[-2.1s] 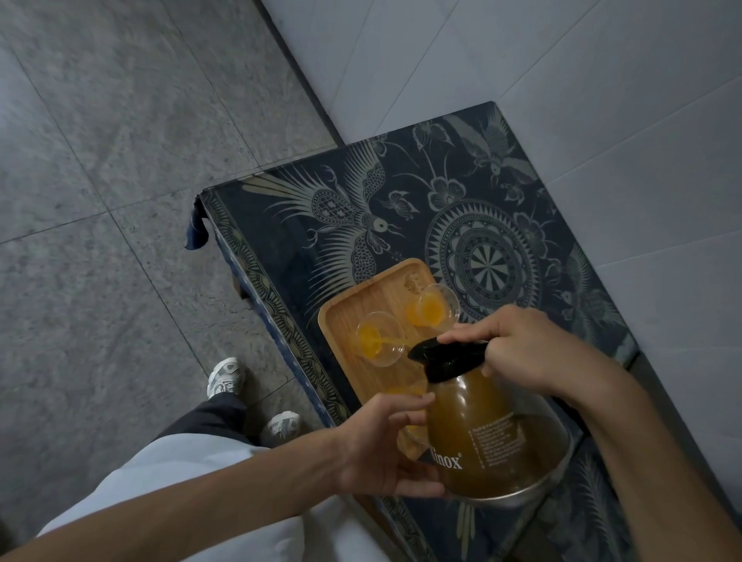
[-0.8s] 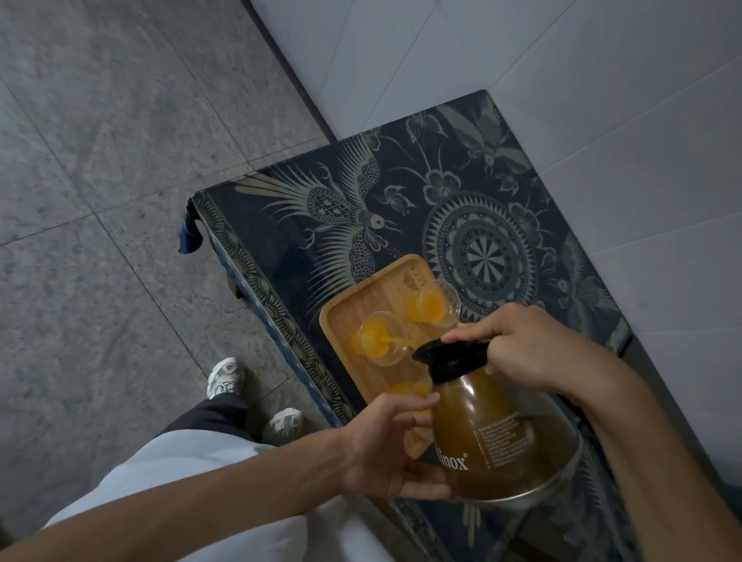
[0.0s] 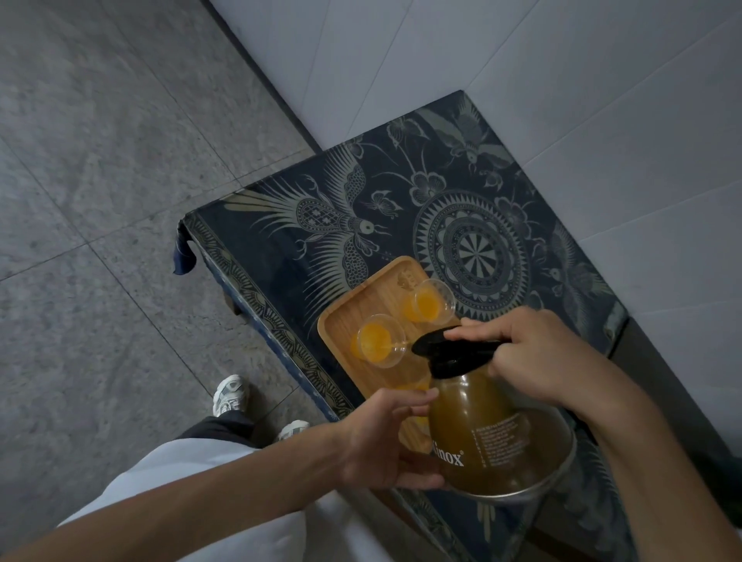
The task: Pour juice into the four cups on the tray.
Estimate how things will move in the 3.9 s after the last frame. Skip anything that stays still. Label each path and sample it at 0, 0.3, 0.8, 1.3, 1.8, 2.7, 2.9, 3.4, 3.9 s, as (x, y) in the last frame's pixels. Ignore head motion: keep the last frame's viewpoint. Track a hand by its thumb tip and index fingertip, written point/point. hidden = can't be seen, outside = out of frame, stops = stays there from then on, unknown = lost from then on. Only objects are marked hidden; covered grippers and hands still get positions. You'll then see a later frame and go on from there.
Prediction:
juice pitcher with black lid and handle: (492, 422) (491, 419) (492, 415) (536, 453) (588, 492) (557, 487) (555, 483) (548, 489) (545, 492)
left hand: (445, 397)/(450, 415) (448, 393)/(441, 400) (455, 384)/(450, 377) (523, 434)/(499, 404) (585, 480)/(570, 449) (565, 532)/(549, 448) (556, 522)/(550, 446) (529, 515)/(548, 448) (516, 505)/(537, 427)
right hand: (497, 361)/(435, 330) (511, 369)/(453, 328) (536, 400)/(518, 343) (599, 463)/(635, 401) (647, 525)/(684, 483) (590, 533)/(615, 495) (587, 531)/(612, 494) (564, 529)/(604, 516) (565, 530)/(600, 525)

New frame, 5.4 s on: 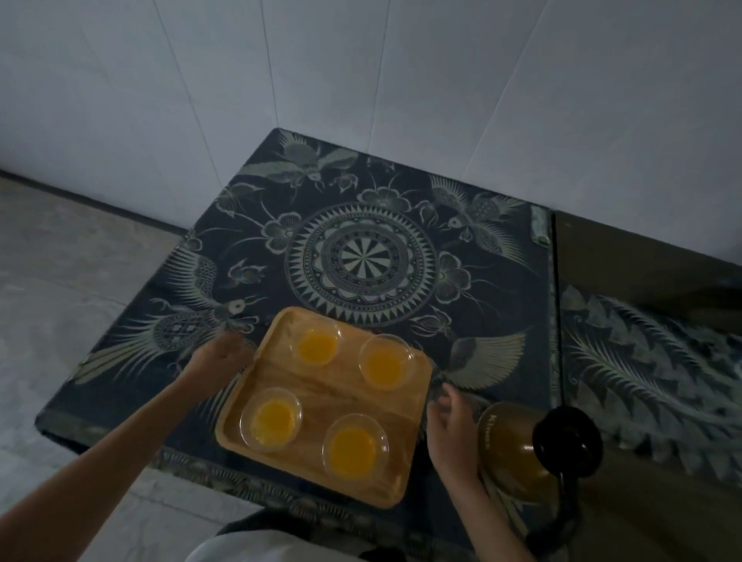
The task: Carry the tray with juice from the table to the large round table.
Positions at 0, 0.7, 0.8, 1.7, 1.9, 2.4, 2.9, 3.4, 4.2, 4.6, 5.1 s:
wooden tray with four juice cups: (328, 403) (329, 398) (330, 398) (326, 402) (323, 402) (310, 393) (287, 377) (257, 427) outside outside outside
left hand: (250, 354)/(249, 351) (262, 360)/(255, 357) (263, 358)/(257, 355) (256, 354)/(253, 356) (251, 357)/(249, 357) (228, 357)/(230, 354) (194, 365)/(176, 345) (137, 464)/(106, 444) outside outside unknown
right hand: (434, 400)/(445, 382) (411, 408)/(426, 400) (409, 409)/(426, 401) (413, 407)/(411, 406) (409, 406)/(410, 399) (400, 385)/(406, 380) (383, 348)/(396, 336) (351, 349)/(363, 330) (134, 493)/(152, 438) outside outside

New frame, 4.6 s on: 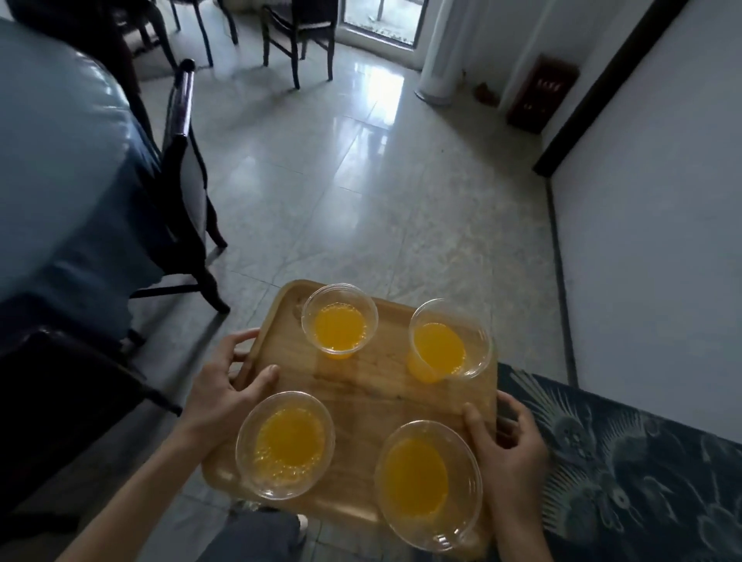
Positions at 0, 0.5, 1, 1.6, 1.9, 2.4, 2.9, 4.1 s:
wooden tray with four juice cups: (361, 410) (216, 324) (85, 293) (45, 209) (37, 180) outside outside outside
left hand: (278, 373)/(263, 333) (127, 312)/(107, 284) outside outside outside outside outside outside
right hand: (464, 409)/(490, 391) (311, 296)/(335, 278) (174, 240)/(194, 218) (100, 148)/(103, 138) (80, 125)/(77, 114) (37, 122)/(38, 125) (14, 144)/(16, 150) (15, 162)/(17, 164)

